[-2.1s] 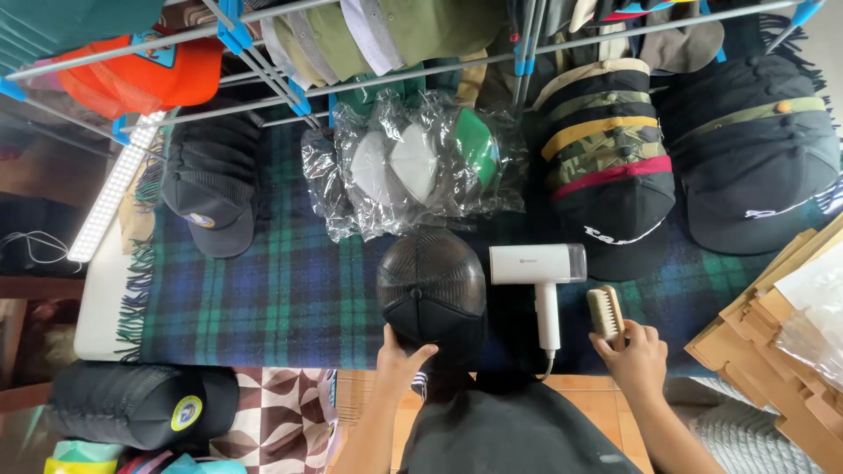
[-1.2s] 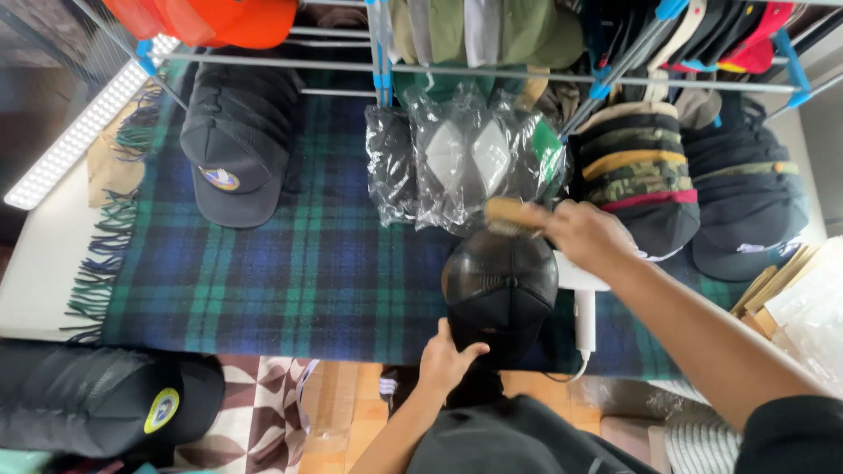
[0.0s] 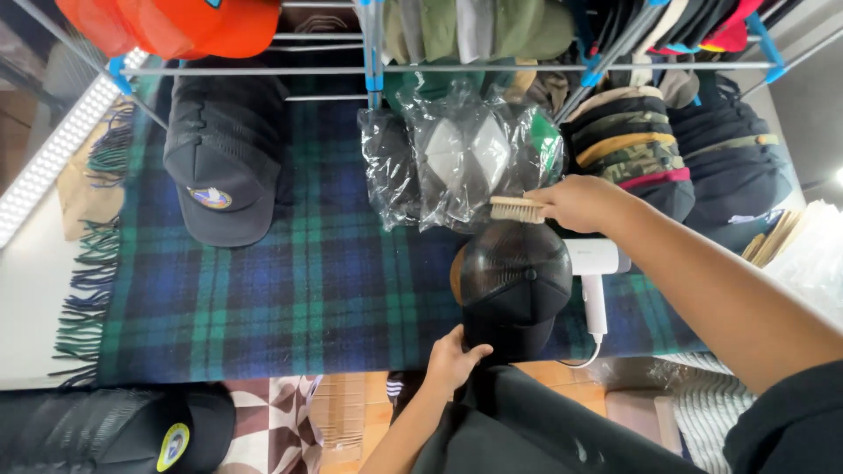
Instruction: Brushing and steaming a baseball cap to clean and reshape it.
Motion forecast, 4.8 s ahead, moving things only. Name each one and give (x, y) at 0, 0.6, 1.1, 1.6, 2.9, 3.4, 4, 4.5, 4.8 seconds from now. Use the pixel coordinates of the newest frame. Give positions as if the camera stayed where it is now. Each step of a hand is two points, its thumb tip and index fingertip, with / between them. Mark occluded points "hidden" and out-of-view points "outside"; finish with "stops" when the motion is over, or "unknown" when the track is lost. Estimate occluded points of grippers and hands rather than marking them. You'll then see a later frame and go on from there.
black mesh baseball cap: (515, 286) (510, 284) (554, 287) (576, 281) (557, 290) (549, 282) (539, 302) stops
wooden bristle brush: (524, 209) (606, 306) (553, 238) (574, 289) (564, 233) (548, 339) (491, 402) (495, 355) (539, 401)
left hand: (490, 347)/(479, 343) (486, 347)/(471, 336) (476, 280)/(478, 273) (512, 253)/(502, 238) (549, 254)/(531, 222) stops
right hand: (545, 206)/(524, 198) (616, 339)/(617, 305) (574, 267)/(563, 237) (593, 322)/(589, 292) (575, 252)/(568, 233) (538, 361)/(551, 340) (495, 439)/(494, 411) (510, 390)/(503, 382) (525, 437)/(534, 418)

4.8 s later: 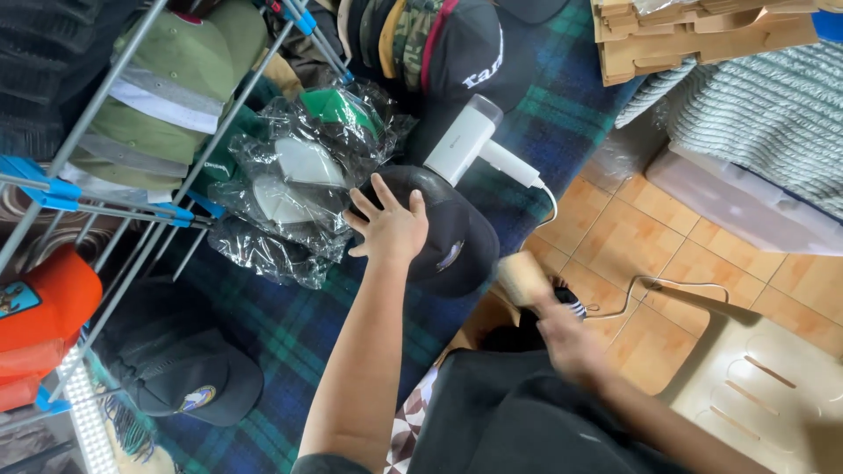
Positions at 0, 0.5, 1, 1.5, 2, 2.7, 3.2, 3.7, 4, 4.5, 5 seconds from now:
black mesh baseball cap: (445, 232) (427, 244) (426, 224) (413, 223) (376, 240) (322, 290) (325, 298) stops
wooden bristle brush: (528, 286) (444, 209) (474, 245) (472, 336) (487, 264) (381, 256) (333, 226) (494, 205) (472, 264) (446, 265) (442, 294)
left hand: (411, 192)/(374, 181) (330, 193)/(360, 182) (364, 193)/(370, 183) (368, 196)/(375, 182) (383, 200)/(382, 186) (454, 294)/(427, 282) (485, 327)/(484, 327) (442, 308)/(450, 313) (467, 285)/(479, 278) (474, 257)/(455, 252) (461, 290)/(448, 281)
right hand: (543, 321)/(536, 302) (482, 246)/(479, 246) (475, 292)/(480, 255) (508, 357)/(485, 339) (526, 276)/(511, 279) (423, 269)/(395, 262) (367, 211)/(372, 217) (498, 217)/(515, 200) (495, 288)/(505, 303) (480, 275)/(476, 278) (456, 307)/(428, 288)

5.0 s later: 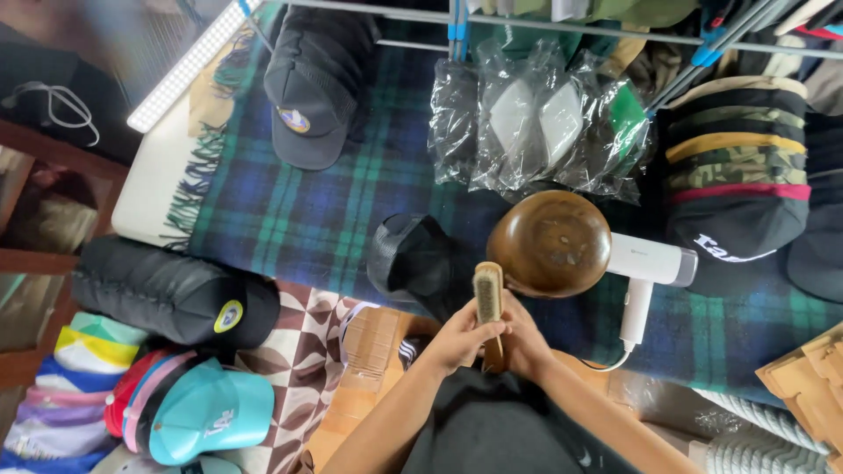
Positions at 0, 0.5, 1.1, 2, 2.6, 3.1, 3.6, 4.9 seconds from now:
black mesh baseball cap: (419, 263) (407, 214) (498, 158) (552, 248) (526, 265) (544, 254) (528, 277) (515, 273)
wooden bristle brush: (490, 307) (381, 258) (404, 227) (474, 217) (498, 202) (498, 193) (607, 226) hidden
left hand: (506, 325)/(506, 308) (370, 274)/(398, 253) (388, 254)/(392, 213) (460, 240)/(463, 204) (489, 223)/(472, 194) (507, 213)/(495, 207) (577, 259)/(606, 226) (628, 203)/(614, 204)
right hand: (484, 324)/(485, 290) (431, 272)/(441, 257) (544, 223)/(539, 218) (597, 293)/(586, 296) (562, 316)/(572, 304) (576, 241)/(585, 214) (571, 307)/(586, 293) (561, 305)/(569, 304)

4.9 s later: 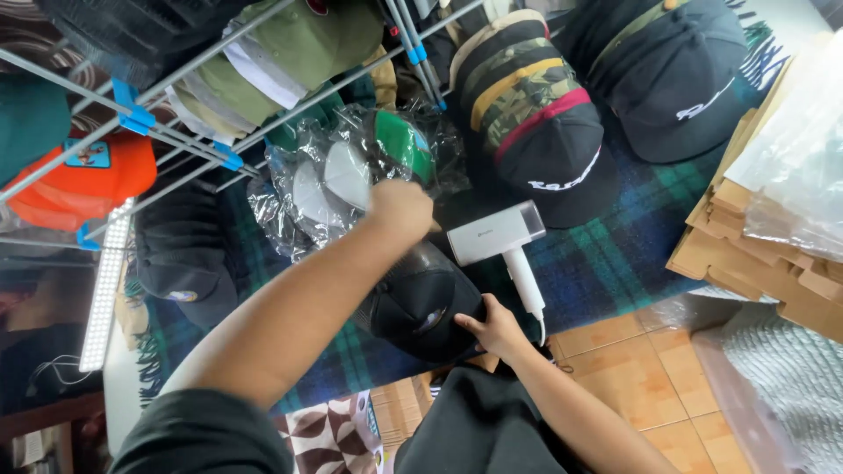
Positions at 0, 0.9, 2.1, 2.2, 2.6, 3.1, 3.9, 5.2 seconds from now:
black mesh baseball cap: (421, 303) (411, 287) (420, 291) (420, 291) (420, 291) (409, 291) (409, 291) (423, 291)
wooden bristle brush: hidden (282, 296) (297, 345) (304, 350) (353, 383) (369, 412) (589, 270) (565, 266)
left hand: (421, 212)/(415, 218) (324, 320)/(307, 297) (345, 356)/(348, 351) (349, 357)/(336, 336) (410, 385)/(379, 377) (404, 428)/(398, 411) (408, 353)/(399, 349) (383, 321)/(407, 312)
right hand: (456, 316)/(476, 303) (400, 246)/(397, 218) (357, 251)/(354, 243) (359, 254)/(357, 244) (353, 256)/(353, 245) (471, 304)/(458, 295) (573, 273)/(609, 253) (494, 305)/(490, 301)

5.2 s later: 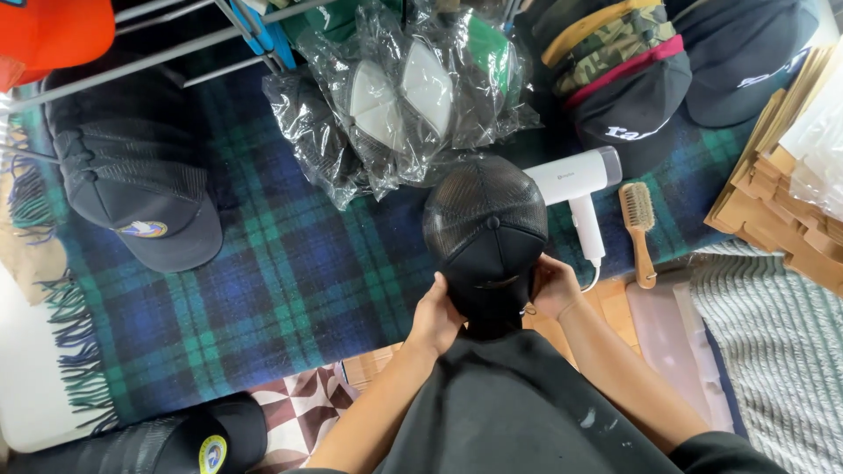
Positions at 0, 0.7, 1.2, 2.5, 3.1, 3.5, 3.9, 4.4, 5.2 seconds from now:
black mesh baseball cap: (486, 237) (481, 234) (472, 237) (534, 212) (526, 243) (521, 242) (521, 230) (542, 209) (531, 224)
white handheld steamer: (574, 183) (574, 183) (574, 183) (604, 190) (578, 168) (544, 154) (528, 95) (598, 174) (602, 275)
left hand: (442, 269)/(460, 260) (440, 256)/(466, 255) (407, 274)/(420, 274) (504, 212)/(486, 179) (495, 219)/(468, 179) (492, 220)/(459, 181) (493, 219)/(463, 183) (503, 216)/(482, 182) (483, 216)/(477, 183)
right hand: (538, 255)/(532, 251) (524, 250)/(505, 263) (595, 226)/(601, 214) (612, 249)/(622, 209) (631, 215)/(614, 167) (608, 191)/(583, 142) (580, 149)/(565, 93) (619, 227)/(616, 188) (571, 336)/(608, 308)

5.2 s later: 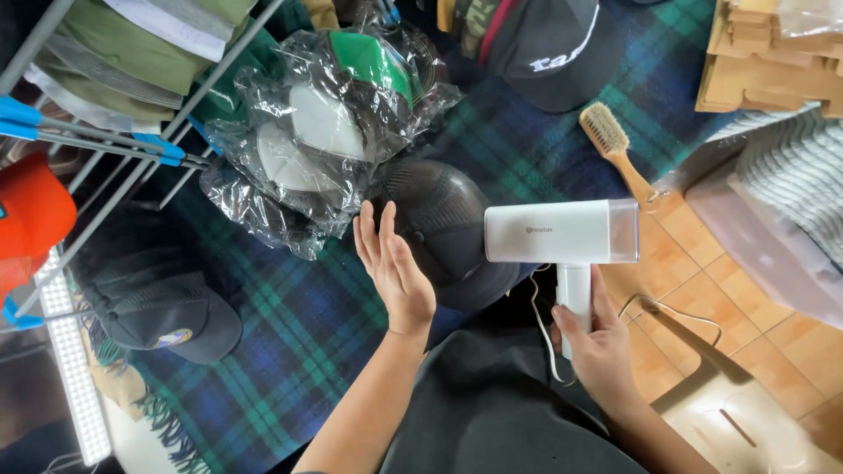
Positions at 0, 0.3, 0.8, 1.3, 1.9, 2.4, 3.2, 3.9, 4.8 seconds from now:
black mesh baseball cap: (441, 230) (426, 245) (407, 267) (412, 312) (438, 248) (440, 241) (435, 239) (440, 243) (443, 247)
white handheld steamer: (564, 238) (517, 224) (469, 162) (332, 193) (326, 215) (323, 185) (321, 249) (324, 221) (327, 210)
left hand: (391, 243)/(389, 205) (389, 244)/(394, 209) (357, 293)/(368, 255) (366, 280)/(356, 244) (369, 263)/(316, 245) (331, 240)/(320, 224) (326, 286)/(333, 280) (332, 302)/(314, 260) (331, 306)/(308, 264)
right hand: (560, 311)/(596, 264) (535, 300)/(550, 263) (516, 239)/(491, 184) (401, 267)/(347, 205) (413, 255)/(406, 165) (413, 252)/(405, 167) (427, 238)/(408, 159) (431, 235)/(410, 154) (436, 246)/(409, 159)

